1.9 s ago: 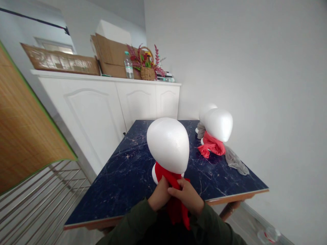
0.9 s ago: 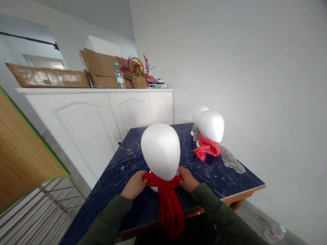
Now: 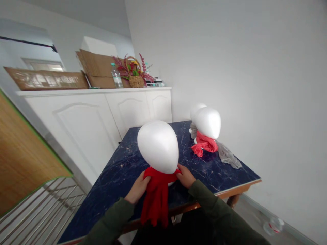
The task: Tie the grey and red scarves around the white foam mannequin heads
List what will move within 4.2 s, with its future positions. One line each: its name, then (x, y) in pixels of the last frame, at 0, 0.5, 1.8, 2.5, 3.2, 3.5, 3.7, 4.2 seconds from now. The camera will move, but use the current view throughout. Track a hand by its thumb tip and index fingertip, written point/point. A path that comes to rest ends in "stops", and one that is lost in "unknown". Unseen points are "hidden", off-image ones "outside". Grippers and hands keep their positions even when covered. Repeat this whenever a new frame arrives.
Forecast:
white foam mannequin head: (158, 148) (233, 142) (228, 143) stops
red scarf: (157, 189) (217, 173) stops
left hand: (152, 174)/(154, 170) (211, 163)/(213, 164) (159, 164)/(162, 163) (158, 167)/(162, 163) stops
right hand: (177, 173)/(171, 164) (236, 169)/(231, 168) (155, 166)/(152, 173) stops

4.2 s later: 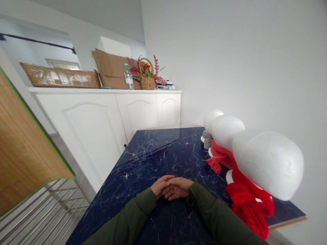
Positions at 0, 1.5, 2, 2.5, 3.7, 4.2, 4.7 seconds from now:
white foam mannequin head: (267, 165) (267, 165) (263, 161) (213, 144) (187, 149) stops
red scarf: (249, 201) (249, 201) (251, 204) (202, 185) (212, 153) (166, 186) (160, 185)
left hand: (170, 184)/(174, 178) (172, 187)/(174, 179) (247, 192)/(235, 167) (200, 175)/(194, 149) (163, 114)/(163, 116) (142, 129)/(144, 130) (153, 154)/(152, 146)
right hand: (168, 181)/(164, 191) (207, 196)/(205, 193) (288, 181)/(274, 173) (224, 164)/(216, 157) (217, 127)/(217, 125) (211, 234)/(191, 211) (169, 196)/(164, 191)

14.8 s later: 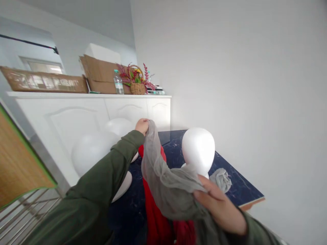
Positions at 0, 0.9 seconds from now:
grey scarf: (173, 189) (165, 207)
right hand: (195, 192)/(186, 176) (190, 184)/(192, 169)

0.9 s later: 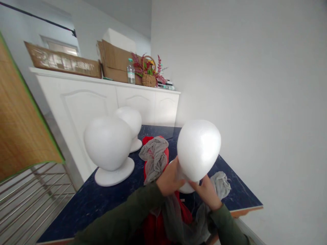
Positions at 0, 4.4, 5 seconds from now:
white foam mannequin head: (198, 152) (194, 143) (192, 146)
grey scarf: (163, 197) (163, 197) (156, 182)
right hand: (189, 179)/(193, 166) (187, 162)/(190, 155) (190, 165)/(198, 158)

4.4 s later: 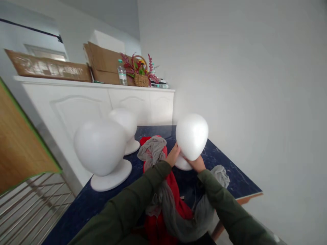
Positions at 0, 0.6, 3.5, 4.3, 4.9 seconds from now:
white foam mannequin head: (191, 140) (189, 143) (196, 135) stops
grey scarf: (166, 201) (157, 182) (175, 192) (217, 148) (204, 131)
left hand: (179, 148)/(183, 144) (155, 156)/(152, 154) (179, 179)/(183, 171) (174, 70)/(181, 69) (169, 100)/(174, 102)
right hand: (186, 158)/(188, 152) (189, 161)/(197, 154) (189, 149)/(188, 154) unknown

